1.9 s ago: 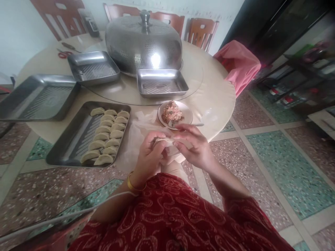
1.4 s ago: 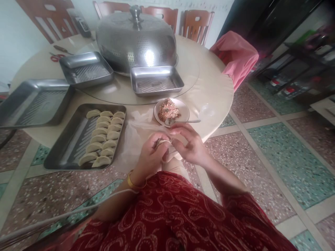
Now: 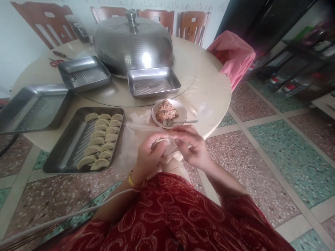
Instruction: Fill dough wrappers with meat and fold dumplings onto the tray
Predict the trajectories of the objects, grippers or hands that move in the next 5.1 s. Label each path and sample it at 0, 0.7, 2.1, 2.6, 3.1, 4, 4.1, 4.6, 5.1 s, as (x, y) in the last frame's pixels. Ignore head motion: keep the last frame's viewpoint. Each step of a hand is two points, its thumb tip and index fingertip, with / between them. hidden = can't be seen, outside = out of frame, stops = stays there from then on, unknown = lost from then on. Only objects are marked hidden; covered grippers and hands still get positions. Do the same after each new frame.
folded dumpling: (164, 143) (166, 143) (169, 142) (171, 144) (172, 145) (174, 147) (174, 147) (189, 158) (192, 157)
left hand: (165, 142)/(165, 139) (167, 143)/(168, 139) (172, 141)/(171, 135) (173, 142)/(172, 138) (176, 143)/(173, 141) (177, 145)/(175, 143) (179, 146)/(178, 145) (188, 159)/(192, 156) (187, 159)/(197, 155)
right hand: (177, 141)/(169, 138) (175, 142)/(171, 142) (178, 146)/(171, 139) (178, 146)/(178, 137) (180, 146)/(179, 142) (185, 147)/(180, 141) (196, 139)/(185, 131) (196, 135)/(175, 130) (199, 136)/(180, 134)

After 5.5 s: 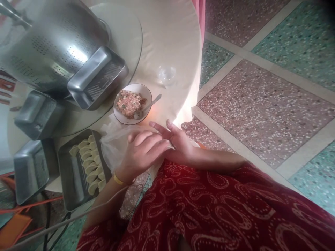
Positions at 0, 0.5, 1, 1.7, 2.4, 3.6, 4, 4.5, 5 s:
folded dumpling: (170, 145) (170, 146) (170, 144) (174, 146) (169, 146) (166, 149) (165, 151) (161, 155) (161, 155)
left hand: (162, 148)/(170, 146) (170, 147)/(170, 146) (175, 147)/(174, 151) (172, 149)/(173, 145) (165, 147)/(162, 143) (158, 152)/(158, 155) (158, 157)/(155, 159) (155, 159)/(154, 161) (154, 158)/(153, 159)
right hand: (163, 121)/(149, 124) (166, 119)/(149, 123) (166, 122)/(149, 125) (167, 122)/(147, 123) (169, 119)/(149, 122) (168, 120)/(150, 122) (167, 121)/(147, 123) (161, 125)/(142, 131) (161, 126)/(142, 131)

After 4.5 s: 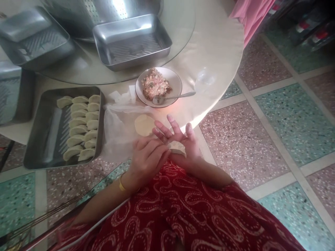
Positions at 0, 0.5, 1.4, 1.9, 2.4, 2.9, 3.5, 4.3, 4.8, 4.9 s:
folded dumpling: (177, 148) (176, 147) (176, 149) (177, 150) (177, 152) (173, 150) (175, 148) (177, 147) (165, 146) (161, 149)
left hand: (168, 149)/(168, 151) (167, 148)/(167, 149) (171, 150)/(173, 150) (173, 153)/(175, 152) (177, 154)/(178, 154) (178, 154)/(179, 154) (180, 157)/(179, 157) (169, 147)/(169, 144) (163, 151)/(163, 141) (159, 153)/(163, 142)
right hand: (188, 120)/(167, 117) (185, 120)/(164, 116) (180, 124)/(163, 121) (178, 125)/(161, 124) (176, 126)/(156, 123) (176, 126)/(156, 124) (176, 125)/(159, 124) (188, 120)/(169, 115) (175, 119)/(156, 115) (166, 120)/(148, 117)

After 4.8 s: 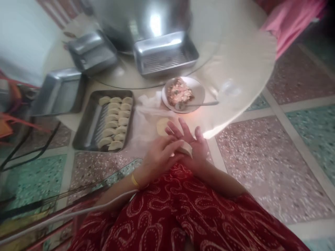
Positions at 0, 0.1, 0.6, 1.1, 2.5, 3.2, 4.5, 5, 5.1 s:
folded dumpling: (185, 149) (181, 151) (123, 134) (103, 102) (106, 106) (103, 107) (103, 107) (106, 108) (106, 108)
left hand: (182, 152)/(184, 143) (179, 153)/(184, 144) (124, 138)/(126, 130) (101, 103)/(103, 101) (103, 107)/(109, 105) (105, 101)/(106, 101) (102, 98)/(100, 101) (103, 108)/(108, 108) (103, 109)/(108, 108)
right hand: (197, 124)/(179, 119) (188, 124)/(171, 120) (151, 113)/(133, 110) (161, 109)/(147, 109) (170, 110)/(155, 109) (174, 112)/(160, 110) (176, 113)/(163, 111) (177, 113)/(164, 112) (178, 113)/(166, 112)

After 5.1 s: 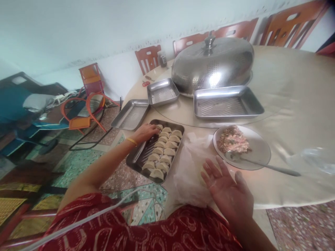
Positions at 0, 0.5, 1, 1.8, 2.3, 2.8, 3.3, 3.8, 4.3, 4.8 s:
left hand: (155, 132)/(158, 133) (155, 132)/(157, 131) (152, 132)/(151, 131) (162, 154)/(166, 157) (218, 184)/(218, 179) (221, 186)/(218, 180) (163, 175)/(163, 163) (170, 159)/(171, 150) (175, 145)/(175, 137) (144, 157)/(147, 148)
right hand: (237, 167)/(218, 158) (241, 169)/(221, 159) (262, 188)/(238, 175) (245, 201)/(240, 191) (234, 207)/(229, 198) (233, 204)/(227, 197) (248, 199)/(244, 192) (245, 193)/(241, 184) stops

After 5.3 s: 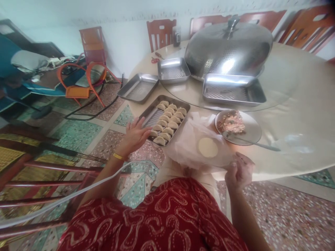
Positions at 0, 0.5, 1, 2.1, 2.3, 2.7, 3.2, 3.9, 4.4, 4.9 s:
round dough wrapper: (208, 147) (208, 147) (208, 147) (208, 147) (208, 147) (208, 147) (208, 144) (206, 139) (219, 124) (210, 142)
left hand: (149, 131)/(152, 128) (158, 124)/(159, 119) (164, 115)/(165, 110) (204, 150)/(207, 149) (207, 154)/(206, 152) (209, 153)/(204, 154) (209, 146)/(205, 149) (206, 137)/(204, 139) (196, 131)/(212, 137) (200, 125)/(223, 127)
right hand: (232, 163)/(230, 157) (232, 163)/(231, 158) (231, 163)/(230, 157) (223, 159)/(220, 155) (218, 160)/(215, 155) (219, 160)/(216, 156) (213, 151)/(211, 146) (211, 139)/(209, 136) (215, 126)/(213, 126) (215, 160)/(212, 156)

